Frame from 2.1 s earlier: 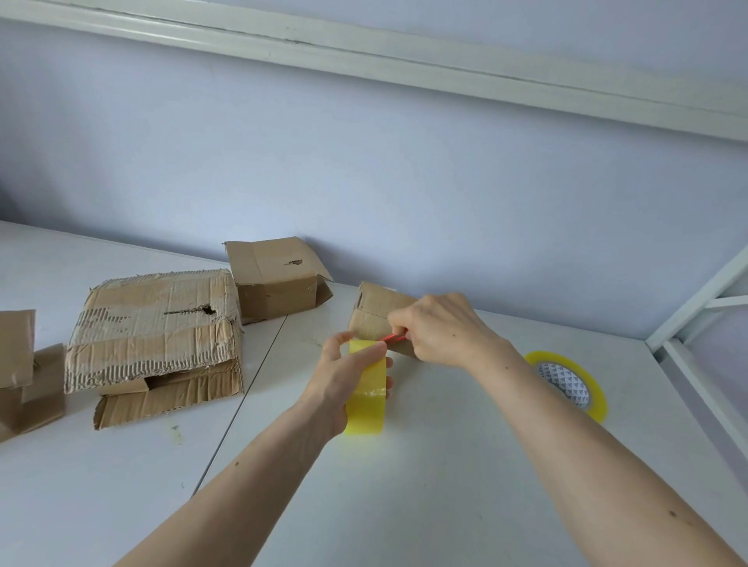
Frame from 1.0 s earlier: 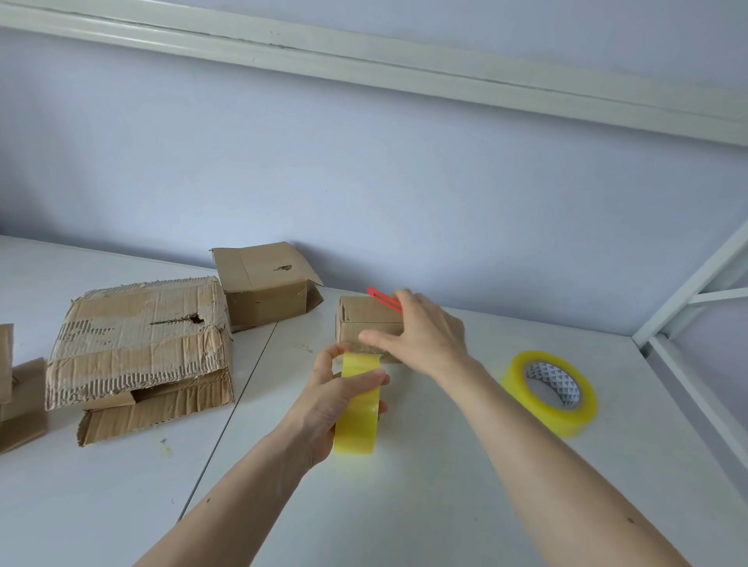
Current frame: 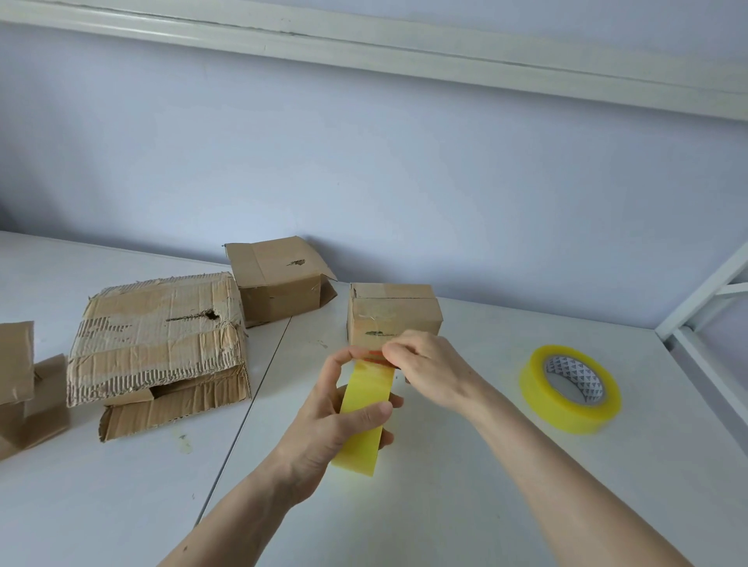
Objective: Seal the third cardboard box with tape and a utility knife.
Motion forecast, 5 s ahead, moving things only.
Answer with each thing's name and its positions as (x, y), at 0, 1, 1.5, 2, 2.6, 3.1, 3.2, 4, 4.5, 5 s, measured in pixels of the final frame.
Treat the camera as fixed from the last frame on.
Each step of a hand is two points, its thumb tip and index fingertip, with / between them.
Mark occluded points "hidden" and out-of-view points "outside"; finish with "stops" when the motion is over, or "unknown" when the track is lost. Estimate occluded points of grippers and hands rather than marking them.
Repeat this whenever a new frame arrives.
yellow packing tape roll: (363, 419) (382, 405) (423, 412) (427, 414) (399, 429) stops
red utility knife: (380, 357) (413, 371) (387, 413) (374, 474) (342, 436) stops
left hand: (394, 415)/(376, 358) (407, 430)/(352, 327) (312, 314)/(339, 329) (384, 292)/(357, 270) (374, 294)/(352, 274) (358, 290)/(366, 285) (358, 290)/(374, 290) (367, 265)/(387, 291) (366, 282)/(381, 292) (366, 286)/(378, 298)
right hand: (386, 345)/(400, 370) (379, 359)/(387, 377) (384, 402)/(405, 363) (376, 426)/(366, 406) (384, 284)/(392, 300) (379, 284)/(387, 296) (369, 279)/(386, 291) (377, 269)/(397, 309) (382, 273)/(393, 297) (385, 290)/(389, 285)

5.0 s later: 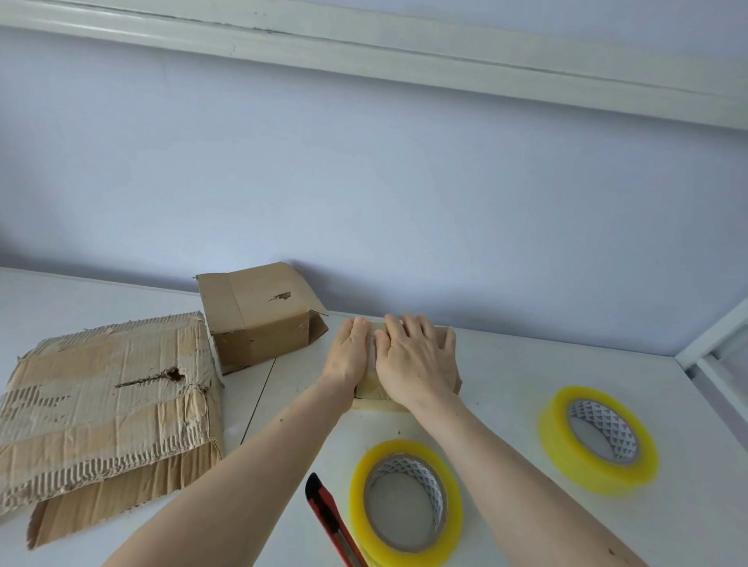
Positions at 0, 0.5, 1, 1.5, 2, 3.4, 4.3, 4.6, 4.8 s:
small closed cardboard box: (395, 372) (415, 370) (400, 376) (396, 378) (409, 368) (394, 388) (381, 393) stops
left hand: (361, 321)/(375, 335) (374, 308)/(396, 321) (354, 318)/(388, 339) (353, 323)/(376, 336) (361, 298)/(386, 312) (347, 327)/(363, 353) (362, 316)/(371, 319) (355, 321)/(364, 322) (354, 322)/(362, 324)
right hand: (384, 328)/(387, 318) (397, 304)/(410, 351) (377, 318)/(392, 336) (382, 337)/(379, 314) (379, 312)/(393, 337) (404, 341)/(436, 323) (381, 316)/(379, 312) (393, 320)/(384, 319) (388, 317)/(389, 332)

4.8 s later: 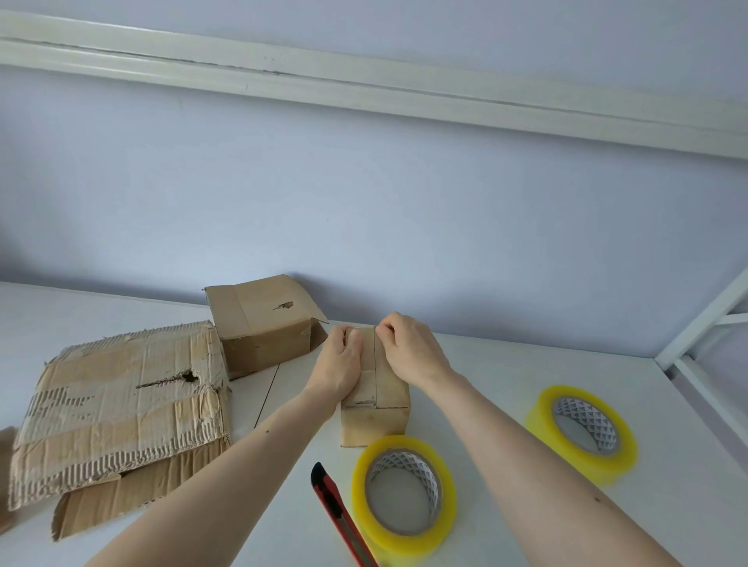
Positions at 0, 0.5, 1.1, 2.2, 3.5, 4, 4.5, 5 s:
yellow packing tape roll: (403, 497) (403, 497) (403, 497) (403, 497) (398, 503) (368, 509) (370, 504) (379, 497)
red utility knife: (344, 517) (344, 517) (344, 517) (344, 517) (367, 442) (378, 444) (368, 437) (378, 427)
left hand: (353, 328)/(360, 330) (353, 327)/(359, 332) (365, 327)/(364, 324) (351, 324)/(326, 332) (312, 416)/(363, 482) (314, 411)/(393, 474) (372, 485)/(399, 465) (393, 516)/(404, 472)
right hand: (384, 323)/(385, 337) (380, 317)/(383, 328) (387, 315)/(387, 334) (407, 334)/(408, 335) (364, 449)/(395, 403) (378, 428)/(376, 394) (371, 433)/(378, 438) (373, 425)/(387, 436)

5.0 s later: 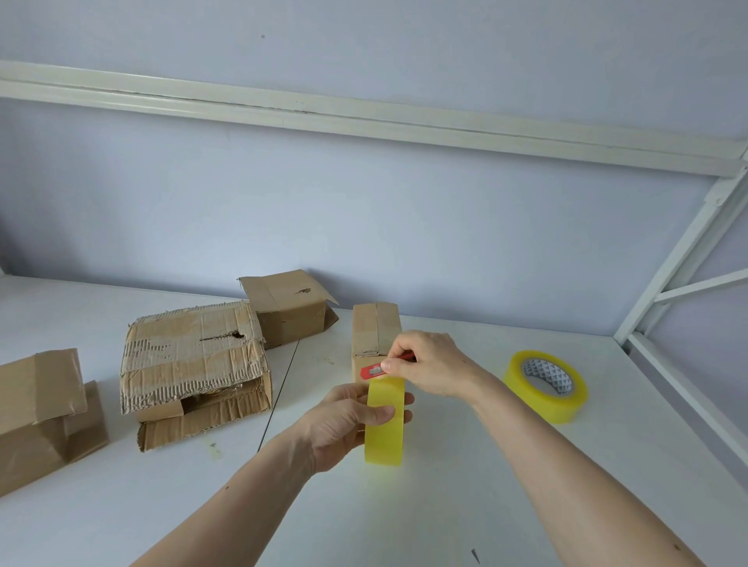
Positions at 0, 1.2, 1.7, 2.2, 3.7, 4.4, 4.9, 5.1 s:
yellow packing tape roll: (385, 420) (392, 423) (382, 445) (385, 424) stops
red utility knife: (383, 367) (393, 320) (383, 286) (376, 286) (374, 285) (385, 264) (383, 264) (379, 274)
left hand: (396, 418)/(403, 396) (413, 402)/(405, 374) (399, 391)/(398, 388) (399, 365)/(393, 380) (390, 346)/(395, 383) (391, 347)/(396, 382) (387, 343)/(395, 378) (385, 342)/(396, 377)
right hand: (380, 360)/(390, 367) (395, 310)/(407, 321) (390, 277)/(402, 289) (382, 278)/(397, 290) (381, 300)/(394, 299) (372, 304)/(395, 292) (375, 287)/(395, 296) (373, 295)/(394, 309)

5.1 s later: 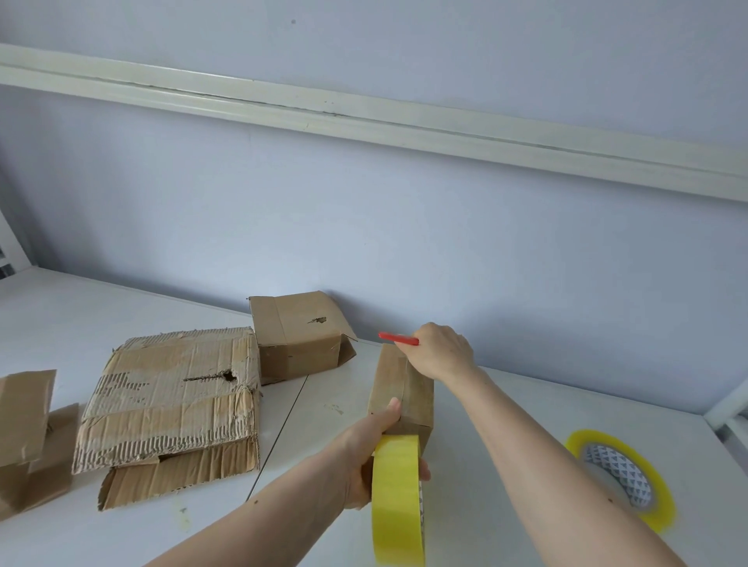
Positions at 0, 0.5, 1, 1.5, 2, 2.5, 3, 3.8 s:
small closed cardboard box: (402, 389) (402, 389) (403, 388) (401, 390) (403, 387) (407, 383) (414, 373) (414, 377)
yellow packing tape roll: (397, 502) (397, 499) (397, 498) (397, 496) (401, 498) (396, 501) (404, 476) (400, 492)
red utility knife: (401, 339) (481, 389) (503, 480) stops
left hand: (404, 404)/(414, 447) (408, 405)/(415, 449) (410, 400)/(421, 449) (410, 416)/(422, 444) (428, 459)/(434, 457) (416, 447)/(418, 451) (428, 418)/(426, 419) (438, 443)/(433, 444)
right hand: (397, 337)/(421, 358) (484, 385)/(476, 384) (409, 365)/(408, 337) (406, 370)/(406, 350) (424, 381)/(411, 365) (434, 329)/(413, 344) (430, 299)/(424, 345) (401, 320)/(443, 351)

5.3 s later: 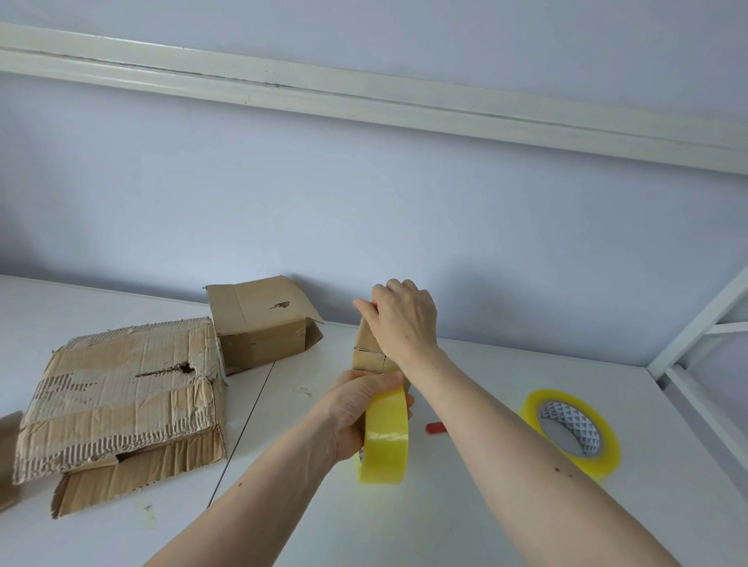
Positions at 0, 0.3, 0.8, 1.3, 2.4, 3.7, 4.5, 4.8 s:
small closed cardboard box: (376, 348) (379, 342) (380, 348) (386, 348) (386, 375) (384, 368) (388, 352) (398, 355)
yellow packing tape roll: (385, 435) (385, 425) (376, 434) (365, 473) (374, 472) (379, 469) (388, 450) (403, 450)
left hand: (409, 383)/(398, 378) (416, 395)/(406, 378) (400, 402)/(367, 383) (398, 414)/(394, 420) (398, 398)/(390, 433) (403, 426)/(403, 431) (402, 385)/(408, 404) (426, 383)/(431, 405)
right hand: (359, 306)/(383, 316) (373, 310)/(378, 309) (357, 343)/(380, 302) (364, 284)/(386, 295) (367, 313)/(397, 338) (398, 352)/(382, 349) (408, 292)/(398, 321) (404, 292)/(419, 322)

